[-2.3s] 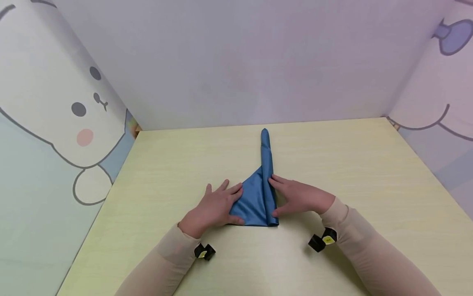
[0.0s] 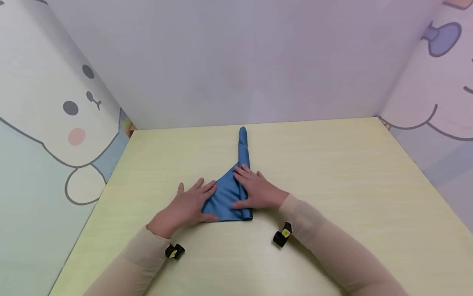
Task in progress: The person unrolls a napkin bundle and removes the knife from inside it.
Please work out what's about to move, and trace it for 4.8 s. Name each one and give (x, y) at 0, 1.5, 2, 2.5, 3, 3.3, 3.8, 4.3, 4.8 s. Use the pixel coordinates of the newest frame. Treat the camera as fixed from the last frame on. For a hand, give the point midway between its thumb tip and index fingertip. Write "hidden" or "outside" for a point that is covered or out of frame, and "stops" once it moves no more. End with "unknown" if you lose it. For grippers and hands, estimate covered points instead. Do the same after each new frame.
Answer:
left hand: (218, 205) (215, 193) unknown

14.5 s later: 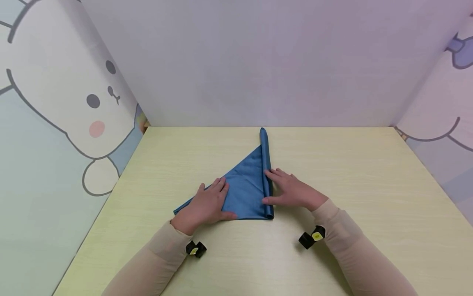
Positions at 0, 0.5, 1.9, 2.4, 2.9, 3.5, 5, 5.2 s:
blue cloth napkin: (244, 185) (244, 185) (239, 184) (224, 182) (226, 181) stops
right hand: (264, 187) (269, 189) (267, 195) (250, 192) (245, 190) (239, 187) unknown

